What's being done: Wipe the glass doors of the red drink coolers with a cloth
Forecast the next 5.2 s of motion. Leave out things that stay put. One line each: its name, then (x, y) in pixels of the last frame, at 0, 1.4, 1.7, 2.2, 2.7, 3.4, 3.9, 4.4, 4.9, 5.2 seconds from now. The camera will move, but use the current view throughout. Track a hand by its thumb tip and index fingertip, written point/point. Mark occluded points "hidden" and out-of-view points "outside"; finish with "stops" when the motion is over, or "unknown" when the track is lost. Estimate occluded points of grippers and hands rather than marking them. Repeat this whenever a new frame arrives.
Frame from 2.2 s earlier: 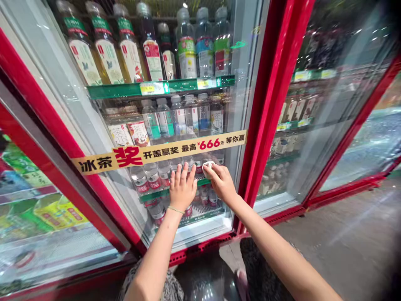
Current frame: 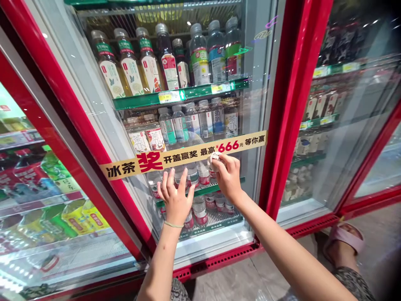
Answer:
small white cloth: (214, 159) (170, 173) (159, 177) (140, 183) (133, 186) (147, 189) (156, 182) (170, 184) (181, 174) (189, 172)
left hand: (192, 185)/(186, 171) (159, 192)/(153, 179) (153, 195)/(146, 181) (128, 198)/(125, 185) (127, 202)/(120, 187) (133, 200)/(127, 187) (148, 199)/(146, 184) (157, 195)/(153, 180) (166, 193)/(165, 178) (172, 192)/(172, 176)
right hand: (217, 164)/(209, 157) (173, 177)/(163, 170) (161, 181)/(152, 176) (147, 185)/(139, 179) (134, 187)/(129, 183) (149, 189)/(139, 185) (163, 184)/(156, 180) (174, 183)/(164, 178) (186, 177)/(177, 171) (194, 175)/(186, 169)

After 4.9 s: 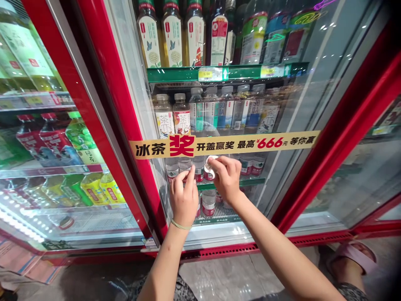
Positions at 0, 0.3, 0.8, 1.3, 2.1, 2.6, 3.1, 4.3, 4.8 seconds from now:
small white cloth: (210, 165) (221, 164) (223, 171) (245, 164) (260, 161) (254, 169) (278, 162) (291, 163) (307, 159)
left hand: (192, 182)/(194, 166) (198, 182)/(202, 166) (208, 179)/(214, 164) (217, 178)/(224, 163) (227, 177)/(236, 162) (235, 175)/(244, 160) (241, 176)/(252, 161) (248, 177)/(260, 165) (247, 178)/(260, 166)
right hand: (215, 169)/(208, 160) (223, 168)/(219, 160) (226, 172)/(223, 166) (246, 166)/(244, 158) (262, 165)/(263, 157) (257, 170)/(253, 163) (278, 167)/(276, 158) (298, 168)/(291, 158) (308, 166)/(302, 161)

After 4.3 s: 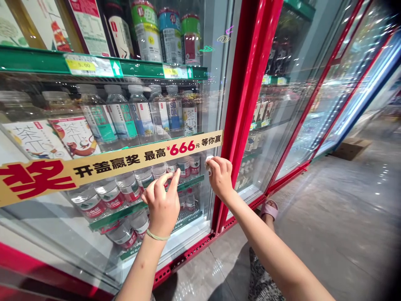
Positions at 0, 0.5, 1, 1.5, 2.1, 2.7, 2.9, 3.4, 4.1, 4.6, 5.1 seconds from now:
small white cloth: (209, 161) (219, 155) (219, 166) (216, 174) (214, 172) (214, 172) (195, 181) (203, 177) (182, 184) (167, 189) (159, 191)
left hand: (171, 187)/(179, 171) (171, 188)/(180, 173) (171, 191)/(180, 176) (172, 195)/(181, 181) (171, 198)/(179, 183) (168, 199)/(177, 183) (170, 198)/(177, 183) (171, 198)/(178, 183) (151, 206)/(160, 189) (129, 216)/(139, 198) (132, 216)/(142, 200)
right hand: (215, 165)/(207, 157) (221, 162)/(216, 159) (221, 171)/(215, 167) (220, 176)/(213, 171) (212, 177)/(210, 170) (217, 177)/(213, 168) (197, 186)/(194, 175) (201, 183)/(200, 175) (182, 191)/(176, 188) (167, 194)/(160, 191) (161, 197)/(153, 194)

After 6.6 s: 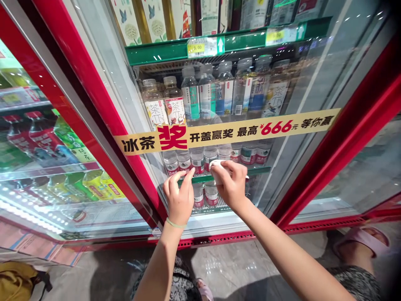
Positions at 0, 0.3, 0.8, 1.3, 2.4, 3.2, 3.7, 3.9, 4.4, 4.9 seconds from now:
small white cloth: (216, 166) (211, 167) (196, 174) (183, 176) (165, 171) (167, 191) (164, 186) (169, 196) (177, 184) (188, 178)
left hand: (187, 182)/(194, 170) (184, 181)/(186, 170) (175, 180)/(178, 169) (166, 182)/(169, 173) (149, 182)/(151, 177) (152, 192)/(153, 185) (152, 195)/(152, 189) (153, 195)/(154, 190) (165, 195)/(166, 187) (173, 191)/(176, 183)
right hand: (215, 173)/(211, 169) (210, 174)/(206, 167) (196, 179)/(188, 174) (188, 182)/(177, 178) (169, 179)/(159, 174) (165, 197)/(156, 194) (167, 195)/(160, 188) (169, 202)/(159, 199) (182, 190)/(173, 185) (192, 187)/(186, 181)

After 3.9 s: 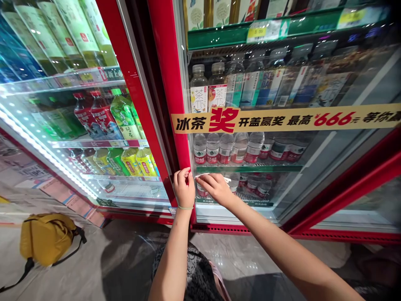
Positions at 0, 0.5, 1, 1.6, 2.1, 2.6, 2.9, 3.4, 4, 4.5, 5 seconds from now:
small white cloth: (202, 176) (213, 167) (223, 163) (238, 176) (247, 173) (258, 159) (260, 176) (273, 169) (306, 170) (309, 173) (330, 173)
left hand: (190, 173)/(190, 168) (201, 174)/(202, 168) (210, 172)/(212, 165) (219, 173)/(223, 165) (228, 172)/(233, 166) (237, 174)/(243, 169) (243, 175)/(250, 170) (251, 175)/(258, 171) (262, 176)/(271, 172) (270, 176)/(279, 172) (279, 175)/(289, 170)
right hand: (202, 181)/(194, 177) (215, 173)/(210, 167) (226, 171)/(222, 165) (238, 178)/(231, 175) (247, 176)/(242, 172) (258, 167)/(255, 162) (263, 178)/(258, 174) (278, 174)/(272, 168) (303, 178)/(309, 166) (308, 180)/(309, 169) (327, 181)/(334, 170)

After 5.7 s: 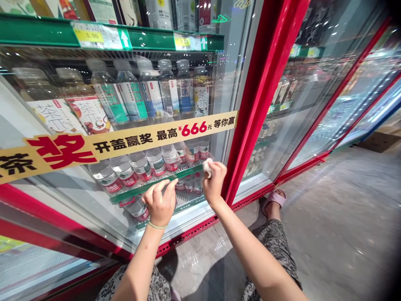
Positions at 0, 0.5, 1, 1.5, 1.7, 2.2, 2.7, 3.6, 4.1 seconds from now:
small white cloth: (207, 166) (201, 173) (221, 169) (218, 175) (223, 176) (226, 168) (222, 170) (200, 183) (195, 188)
left hand: (172, 186)/(176, 180) (172, 184)/(176, 179) (191, 186)/(195, 180) (189, 188)/(195, 181) (190, 188)/(195, 181) (190, 191)/(197, 181) (180, 198)/(187, 187) (165, 207)/(170, 194) (165, 208)/(171, 194)
right hand: (210, 172)/(208, 162) (204, 177)/(199, 170) (220, 179)/(220, 168) (218, 183)/(220, 170) (222, 181)/(225, 169) (222, 179)/(226, 167) (217, 183)/(219, 168) (202, 197)/(195, 183) (197, 200)/(187, 189)

